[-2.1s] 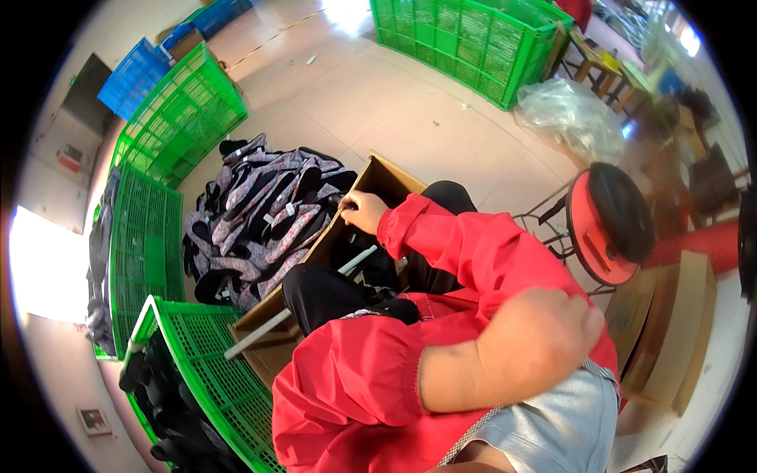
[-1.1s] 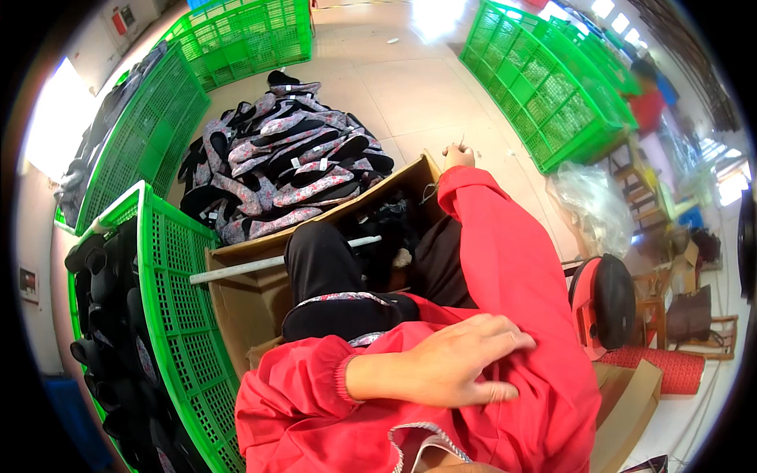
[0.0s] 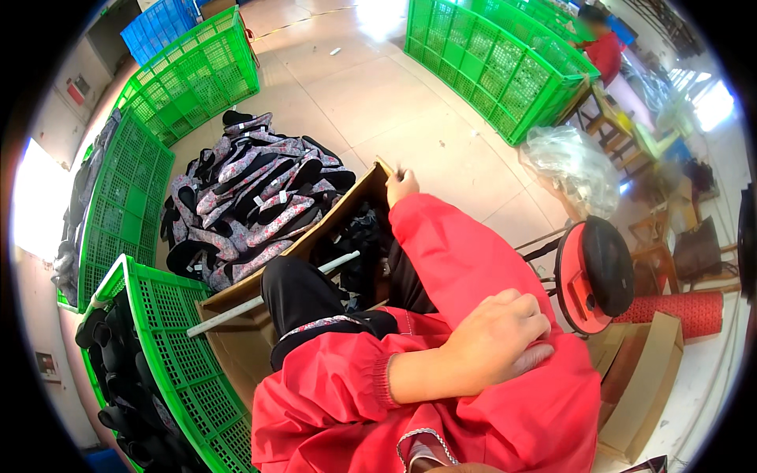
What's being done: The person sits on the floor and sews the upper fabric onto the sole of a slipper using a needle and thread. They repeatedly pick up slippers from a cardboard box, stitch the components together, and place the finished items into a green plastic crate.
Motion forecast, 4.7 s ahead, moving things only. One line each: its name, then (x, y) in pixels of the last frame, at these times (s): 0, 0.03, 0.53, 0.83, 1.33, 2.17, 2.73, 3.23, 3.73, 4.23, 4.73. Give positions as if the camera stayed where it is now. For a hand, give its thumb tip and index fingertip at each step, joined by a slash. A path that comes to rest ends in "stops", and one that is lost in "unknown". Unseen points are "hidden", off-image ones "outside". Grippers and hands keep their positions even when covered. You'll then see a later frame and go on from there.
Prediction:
black slipper with floral lining: (331, 331) (331, 331) (331, 331) (331, 331) (331, 331) (315, 338) (324, 280) (334, 260) (331, 260) (331, 265) (350, 265)
small dark thread snips: (399, 174) (392, 180) (357, 204) (361, 199) (378, 214) (377, 282) (374, 283) (379, 270) (379, 273) (378, 274) hidden
left hand: (541, 347)/(543, 327) (539, 345)/(538, 327) (576, 353)/(571, 340) (535, 381)/(541, 362) (379, 353)/(380, 347) (283, 357)/(268, 353) (359, 329)/(366, 325) (369, 311)/(362, 292) (312, 298)/(304, 292) (317, 289)/(309, 288) (362, 272)/(347, 267)
right hand: (395, 172)/(398, 175) (387, 177)/(390, 181) (353, 208)/(356, 208) (353, 202)/(355, 202) (365, 215)/(362, 212) (371, 290)/(367, 290) (374, 295)/(351, 289) (371, 288)/(355, 273) (373, 291)/(355, 276) (371, 293)/(355, 281) (387, 278)/(378, 271)

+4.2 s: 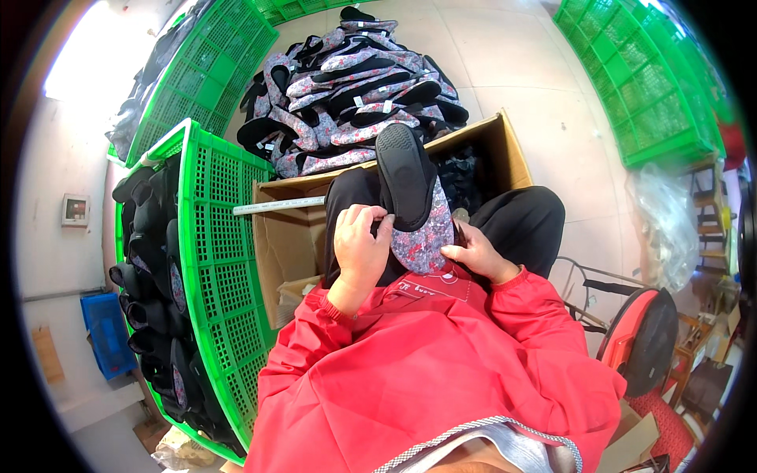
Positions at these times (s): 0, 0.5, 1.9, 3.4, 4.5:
black slipper with floral lining: (414, 201) (431, 211) (358, 229) (335, 220) (318, 206)
small dark thread snips: (458, 232) hidden (377, 243) (370, 169) (365, 169)
left hand: (390, 220)/(382, 216) (444, 223)/(430, 211) (352, 222)/(347, 233) (346, 228)/(340, 229) (321, 205)/(324, 213)
right hand: (443, 248)/(431, 227) (466, 241)/(459, 228) (377, 259)/(372, 244) (352, 187)/(357, 185) (343, 173)/(349, 181)

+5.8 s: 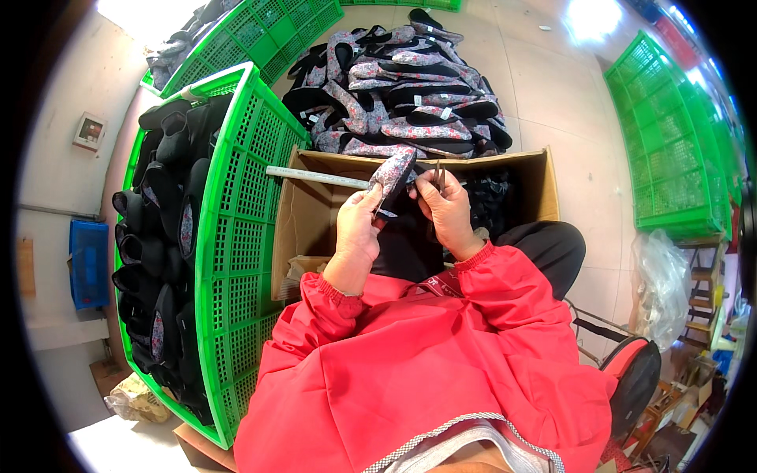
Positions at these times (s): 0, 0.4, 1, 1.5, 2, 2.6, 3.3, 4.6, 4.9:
black slipper with floral lining: (394, 180) (394, 180) (405, 221) (404, 223) (410, 224) (409, 226) (400, 219) (394, 225) (406, 241)
small dark thread snips: (439, 179) (439, 180) (451, 209) (429, 227) (441, 227) (439, 216) hidden hidden (464, 229)
left hand: (377, 185)/(376, 191) (377, 185)/(375, 191) (386, 225)/(383, 213) (374, 221)/(379, 217) (414, 244)/(403, 220) (412, 245)/(410, 224) (388, 190)/(385, 188) (354, 199)/(361, 188) (368, 198)/(365, 163)
right hand: (421, 181)/(420, 184) (422, 182)/(421, 183) (435, 227)/(428, 214) (410, 239)/(413, 220) (429, 231)/(427, 215) (429, 226)/(434, 217) (414, 227)/(421, 225) (428, 240)/(428, 236) (454, 244)/(454, 236)

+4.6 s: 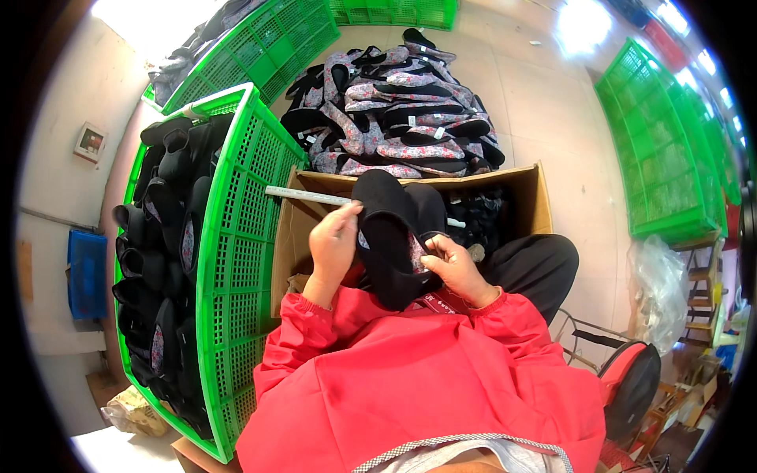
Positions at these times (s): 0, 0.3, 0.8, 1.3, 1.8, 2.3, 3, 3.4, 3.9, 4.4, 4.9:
black slipper with floral lining: (390, 242) (402, 257) (415, 237) (424, 230) (426, 229) (437, 250) (401, 255) (414, 258) (412, 261) (394, 255) (395, 255)
small dark thread snips: hidden (459, 245) (460, 238) (480, 237) (501, 237) (495, 237) (487, 239) (480, 241) (479, 240) (474, 246) (470, 252)
left hand: (352, 218)/(359, 207) (365, 217)/(363, 182) (391, 195)/(367, 174) (404, 190)/(376, 174) (363, 199)/(358, 188) (408, 245)/(403, 236) (457, 250)/(456, 246) (464, 214)/(460, 214) (461, 243)/(472, 211) (450, 243)/(451, 238) (450, 245)/(447, 240)
right hand: (424, 256)/(423, 253) (449, 260)/(449, 253) (455, 241)/(438, 246) (460, 242)/(447, 245) (492, 231)/(478, 230) (499, 226)/(485, 225) (478, 234)/(467, 239) (471, 237)/(461, 241) (470, 238)/(460, 242) (472, 236)/(469, 238) (460, 256)/(470, 244)

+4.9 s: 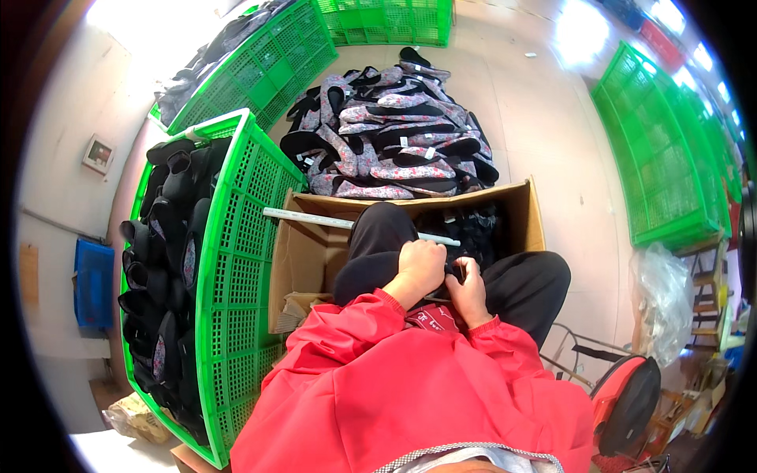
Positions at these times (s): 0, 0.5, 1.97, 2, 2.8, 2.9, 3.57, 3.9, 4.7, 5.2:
black slipper with floral lining: (384, 274) (385, 275) (439, 226) (440, 224) (413, 260) (411, 259) (406, 259) (413, 263) (337, 228) (127, 225)
small dark thread snips: (459, 271) (469, 267) hidden hidden (488, 263) (485, 268) (485, 262) (498, 260) (479, 266) (477, 270)
left hand: (438, 264)/(436, 259) (441, 260)/(440, 256) (477, 282)/(469, 266) (477, 278)/(470, 263) (442, 288)/(433, 285) (447, 286)/(445, 284) (456, 266)/(459, 267) (463, 286)/(464, 269) (315, 240)/(328, 241) (227, 179)/(237, 171)
right hand: (448, 275)/(459, 263) (455, 272)/(460, 269) (484, 258)/(471, 250) (484, 258)/(471, 248) (481, 257)/(462, 250) (474, 260)/(455, 255) (479, 256)/(463, 251) (492, 253)/(477, 256) (493, 251)/(480, 255) (479, 254)/(474, 257)

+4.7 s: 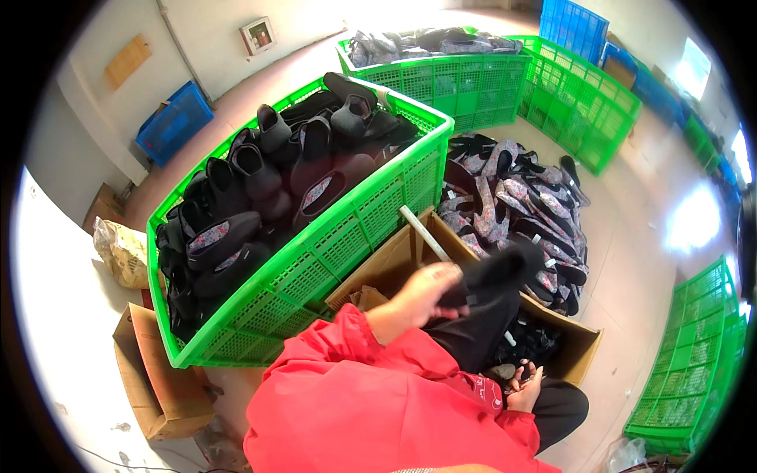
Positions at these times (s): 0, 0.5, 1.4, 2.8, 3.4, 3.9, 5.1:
black slipper with floral lining: (491, 278) (293, 114) hidden hidden hidden hidden hidden
small dark thread snips: (526, 371) (520, 373) (573, 348) hidden hidden hidden (605, 338)
left hand: (459, 272)/(464, 279) (414, 163)/(425, 164) (505, 460)/(512, 451) outside outside outside outside
right hand: (544, 366)/(533, 364) (531, 362)/(525, 362) (579, 337)/(574, 335) (506, 355)/(502, 357) (500, 351)/(498, 356) (534, 347)/(530, 347) (610, 335)/(607, 333)

